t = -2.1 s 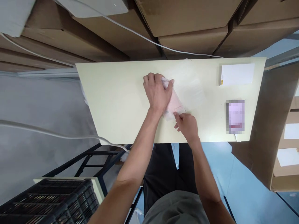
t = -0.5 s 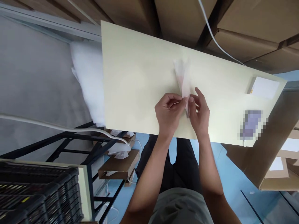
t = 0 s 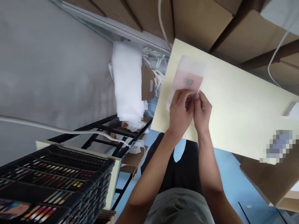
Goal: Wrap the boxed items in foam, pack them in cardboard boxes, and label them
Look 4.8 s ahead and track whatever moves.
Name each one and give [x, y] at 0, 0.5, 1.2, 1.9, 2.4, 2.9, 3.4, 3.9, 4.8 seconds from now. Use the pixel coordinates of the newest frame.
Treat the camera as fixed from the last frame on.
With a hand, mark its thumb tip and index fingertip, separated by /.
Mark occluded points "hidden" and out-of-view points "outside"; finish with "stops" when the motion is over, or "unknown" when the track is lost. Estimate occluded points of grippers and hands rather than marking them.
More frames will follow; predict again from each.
pink boxed item in white foam pouch: [188, 80] [186, 77] [188, 88] stops
small brown cardboard box with white labels: hidden hidden outside outside outside outside outside outside [262, 156]
left hand: [194, 98]/[197, 95] [188, 93]/[193, 92] outside outside outside outside outside outside [239, 151]/[228, 133]
right hand: [197, 94]/[188, 95] [194, 91]/[195, 90] outside outside outside outside unknown

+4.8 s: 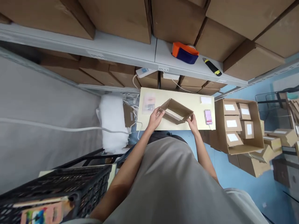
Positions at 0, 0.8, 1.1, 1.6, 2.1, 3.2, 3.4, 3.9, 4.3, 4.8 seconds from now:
small brown cardboard box with white labels: [175, 111] [181, 106] [183, 105] [185, 104] [183, 103] [177, 108] [176, 108] [177, 106] stops
orange and blue tape dispenser: [185, 53] [185, 53] [185, 53] [185, 53] [185, 53] [185, 53] [185, 53] [182, 51] [181, 59] [180, 99]
left hand: [165, 111]/[161, 108] [167, 109]/[167, 109] [178, 111]/[176, 107] [172, 105]/[172, 95] [173, 102]/[173, 101] [168, 106]/[167, 106] [169, 106]/[167, 106] [174, 85]/[175, 86] [170, 90]/[170, 90] [179, 109]/[176, 108]
right hand: [186, 117]/[188, 111] [192, 108]/[190, 106] [185, 111]/[184, 110] [192, 108]/[195, 100] [191, 107]/[190, 105] [189, 113]/[187, 109] [188, 116]/[186, 111] [186, 56]/[189, 48] [181, 67]/[184, 65] [180, 107]/[179, 104]

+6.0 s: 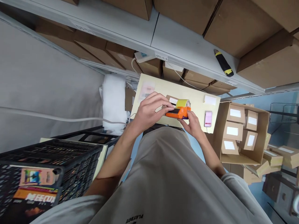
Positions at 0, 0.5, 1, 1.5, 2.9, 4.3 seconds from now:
small brown cardboard box with white labels: [172, 101] [172, 101] [172, 101] [172, 101] [179, 110] [177, 110]
orange and blue tape dispenser: [179, 110] [182, 118] [185, 109] [182, 107] [204, 115] [196, 108]
left hand: [175, 109]/[171, 108] [166, 105]/[164, 107] [158, 98]/[156, 99] [161, 99]/[159, 101] [171, 100]/[167, 98] [172, 97]/[167, 92]
right hand: [177, 119]/[179, 115] [183, 124]/[186, 123] [185, 112]/[188, 113] [180, 110]/[183, 110] [203, 119]/[208, 121] [195, 110]/[196, 110]

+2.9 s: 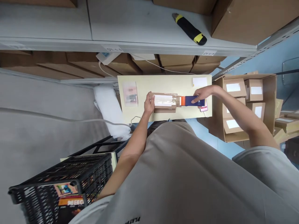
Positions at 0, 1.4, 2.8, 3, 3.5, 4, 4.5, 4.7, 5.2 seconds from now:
small brown cardboard box with white labels: [165, 102] [162, 103] [165, 102] [164, 101] [161, 91] [162, 100] [163, 99] [161, 95] [159, 94]
orange and blue tape dispenser: [192, 101] [182, 95] [136, 12] stops
left hand: [154, 94]/[151, 92] [151, 90]/[147, 87] [164, 99]/[154, 99] [155, 97]/[154, 98] [144, 100]/[144, 95] [145, 101]/[147, 95] [149, 104]/[145, 100] [147, 103]/[141, 96] [156, 99]/[154, 94]
right hand: [189, 106]/[197, 105] [180, 97]/[183, 97] [168, 100]/[177, 95] [175, 99]/[177, 97] [176, 100]/[176, 95] [177, 98]/[176, 98] [174, 106]/[176, 103] [178, 103]/[181, 98] [167, 89]/[165, 84]

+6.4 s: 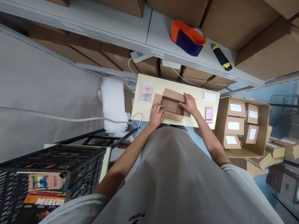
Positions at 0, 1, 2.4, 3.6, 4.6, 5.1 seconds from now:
pink boxed item in white foam pouch: [146, 93] [144, 94] [172, 95] [174, 107] stops
small brown cardboard box with white labels: [171, 105] [170, 106] [179, 116] [179, 116] [176, 109] [176, 110]
left hand: [165, 113]/[167, 112] [143, 98]/[139, 94] [169, 100]/[165, 96] [169, 105]/[172, 106] [169, 108]/[173, 103] [163, 108]/[163, 100]
right hand: [179, 102]/[183, 93] [171, 104]/[173, 96] [177, 102]/[175, 99] [179, 106]/[176, 106] [182, 112]/[179, 112] [187, 111]/[186, 108]

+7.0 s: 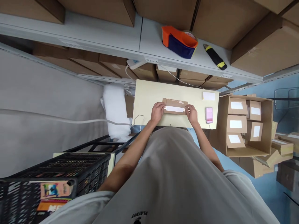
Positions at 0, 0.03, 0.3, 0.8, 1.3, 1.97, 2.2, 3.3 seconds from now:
orange and blue tape dispenser: [179, 42] [179, 42] [179, 42] [177, 40] [169, 89] [169, 108] [170, 110] [182, 118]
left hand: [164, 106]/[167, 106] [164, 106]/[167, 106] [164, 101]/[168, 100] [170, 52]/[172, 48] [163, 101]/[162, 99] [158, 110]/[157, 101] [160, 107]/[160, 97] [152, 108]/[151, 109]
right hand: [186, 108]/[184, 107] [186, 108]/[184, 107] [186, 103]/[185, 103] [179, 46]/[182, 41] [164, 101]/[163, 95] [165, 116]/[165, 107] [168, 120]/[167, 112] [181, 121]/[187, 122]

